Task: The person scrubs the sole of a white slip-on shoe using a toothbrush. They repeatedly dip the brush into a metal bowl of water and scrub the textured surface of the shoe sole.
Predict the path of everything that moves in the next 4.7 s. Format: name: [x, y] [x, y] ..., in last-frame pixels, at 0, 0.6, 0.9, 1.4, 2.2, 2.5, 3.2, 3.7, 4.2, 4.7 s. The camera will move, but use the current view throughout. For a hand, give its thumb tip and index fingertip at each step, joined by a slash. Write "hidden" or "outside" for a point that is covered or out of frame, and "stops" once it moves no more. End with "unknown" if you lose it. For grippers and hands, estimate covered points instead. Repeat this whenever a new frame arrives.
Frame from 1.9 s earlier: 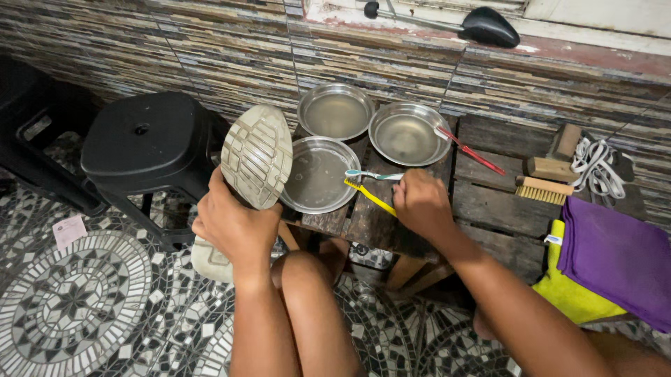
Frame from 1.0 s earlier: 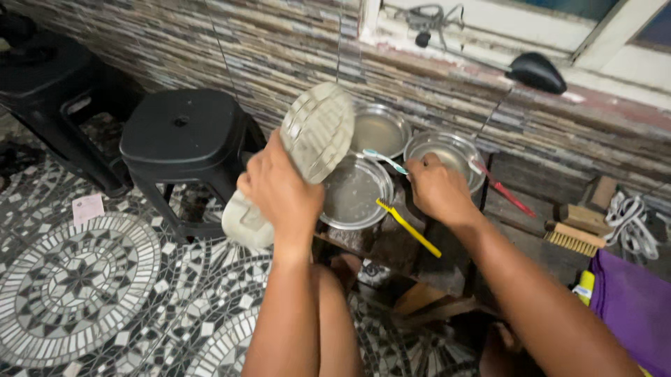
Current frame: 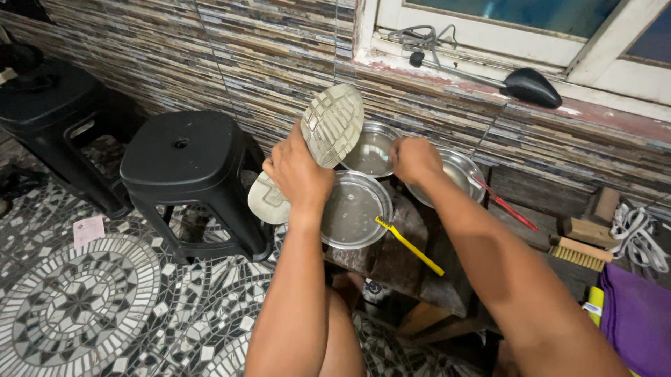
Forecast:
white slip-on shoe: [320, 145] [321, 145] [322, 145] [326, 148] [445, 233] [480, 300] [483, 314] [467, 307] stops
teal and white toothbrush: [388, 160] [405, 147] [406, 118] [404, 146] [577, 183] [595, 244] [545, 278] [541, 291] [512, 309] [502, 310]
left hand: [314, 161]/[299, 123] [313, 161]/[299, 129] [313, 161]/[300, 128] [319, 165]/[304, 129] [432, 262]/[424, 215] [494, 342]/[449, 290] [497, 359]/[450, 297] [457, 346]/[439, 291] stops
right hand: [393, 156]/[393, 160] [413, 153]/[414, 149] [421, 126]/[421, 123] [412, 154]/[414, 169] [607, 201]/[595, 193] [633, 260]/[619, 253] [547, 276]/[557, 274] [543, 288]/[549, 284] [522, 300]/[521, 305] [513, 306]/[512, 304]

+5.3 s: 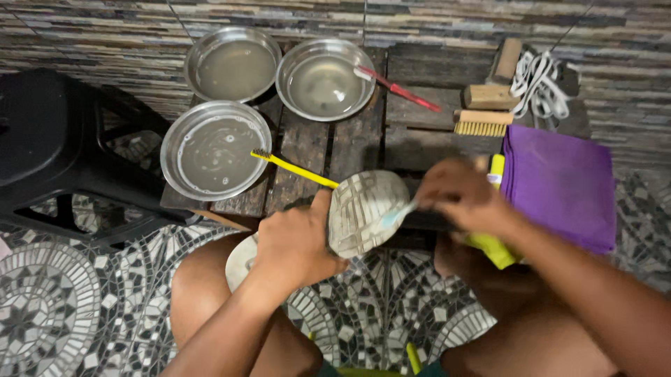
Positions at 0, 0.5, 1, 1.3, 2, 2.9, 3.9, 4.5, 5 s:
teal and white toothbrush: [407, 209] [410, 219] [406, 191] [395, 190] [400, 173] [403, 179] [399, 218] [395, 234] [394, 234]
right hand: [431, 204]/[423, 203] [420, 212]/[416, 213] [420, 193]/[417, 189] [407, 188]/[406, 184] [412, 163]/[410, 164] [412, 170]/[411, 172] [428, 190]/[416, 189] [438, 221]/[408, 224] [434, 218]/[405, 216]

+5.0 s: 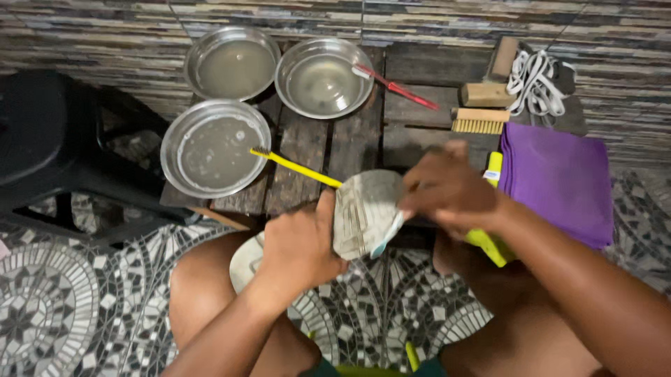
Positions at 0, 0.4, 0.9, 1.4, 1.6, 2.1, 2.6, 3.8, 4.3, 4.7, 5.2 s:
teal and white toothbrush: [393, 229] [414, 195] [433, 189] [427, 191] [420, 212] [416, 207] [431, 176] [398, 169] [403, 184] [405, 173] [396, 216]
right hand: [433, 213]/[404, 211] [430, 184]/[428, 189] [444, 188]/[441, 183] [442, 190]/[439, 187] [425, 207]/[419, 206] [418, 204]/[417, 203] [441, 178]/[442, 172] [411, 170]/[410, 164] [410, 182]/[414, 181] [418, 171]/[420, 168] [405, 205]/[408, 203]

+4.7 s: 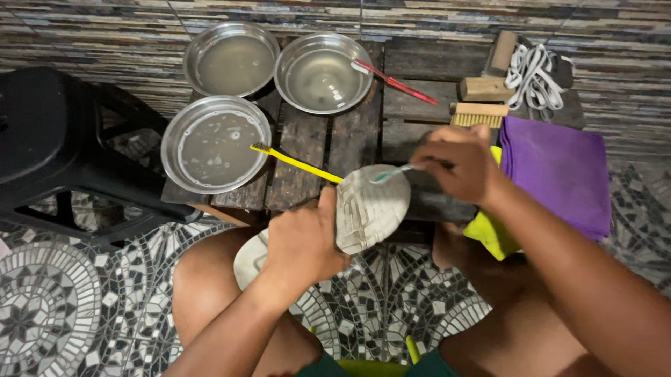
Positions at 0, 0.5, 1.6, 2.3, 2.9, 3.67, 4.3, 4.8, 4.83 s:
teal and white toothbrush: [404, 169] [395, 211] [427, 181] [417, 198] [403, 182] [408, 176] [387, 165] [390, 198] [397, 186]
right hand: [417, 166]/[418, 164] [404, 200]/[407, 198] [440, 178]/[438, 178] [431, 195]/[428, 194] [422, 184]/[421, 181] [420, 169]/[420, 171] [396, 157]/[395, 158] [410, 192]/[404, 192] [416, 181]/[410, 181]

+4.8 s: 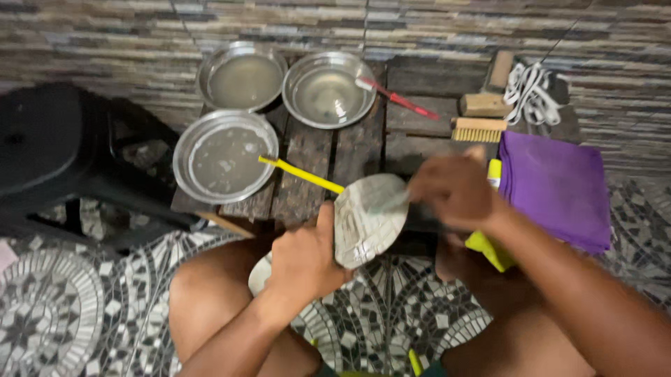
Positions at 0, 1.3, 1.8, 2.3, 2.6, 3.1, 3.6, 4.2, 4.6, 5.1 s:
teal and white toothbrush: [399, 199] [421, 199] [414, 229] [418, 190] [409, 196] [419, 199] [414, 214] [418, 211] [412, 192] [420, 174]
right hand: [418, 194]/[412, 194] [436, 200]/[433, 203] [432, 218]/[421, 223] [434, 184]/[431, 185] [428, 191]/[425, 187] [438, 194]/[431, 194] [432, 210]/[425, 211] [428, 206]/[427, 208] [430, 190]/[424, 192] [431, 175]/[432, 173]

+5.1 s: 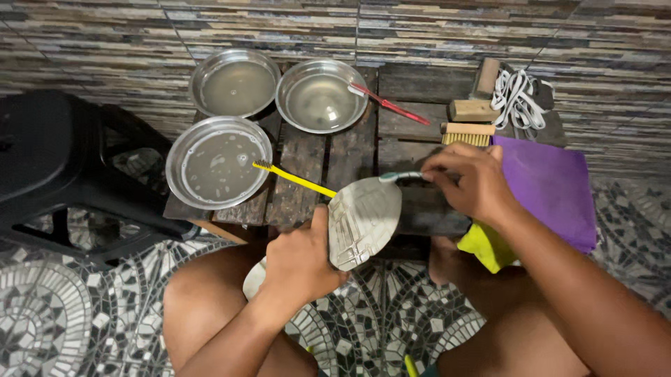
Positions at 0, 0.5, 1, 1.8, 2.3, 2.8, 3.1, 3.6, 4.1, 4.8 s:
teal and white toothbrush: [414, 175] [416, 175] [420, 177] [396, 173] [422, 197] [417, 194] [398, 179] [384, 197] [389, 175] [397, 184]
right hand: [424, 176]/[425, 174] [425, 178]/[425, 175] [429, 178]/[430, 174] [404, 169]/[399, 167] [429, 197]/[427, 193] [428, 190]/[427, 184] [407, 175]/[412, 173] [394, 195]/[395, 191] [396, 171]/[400, 166] [409, 183]/[411, 180]

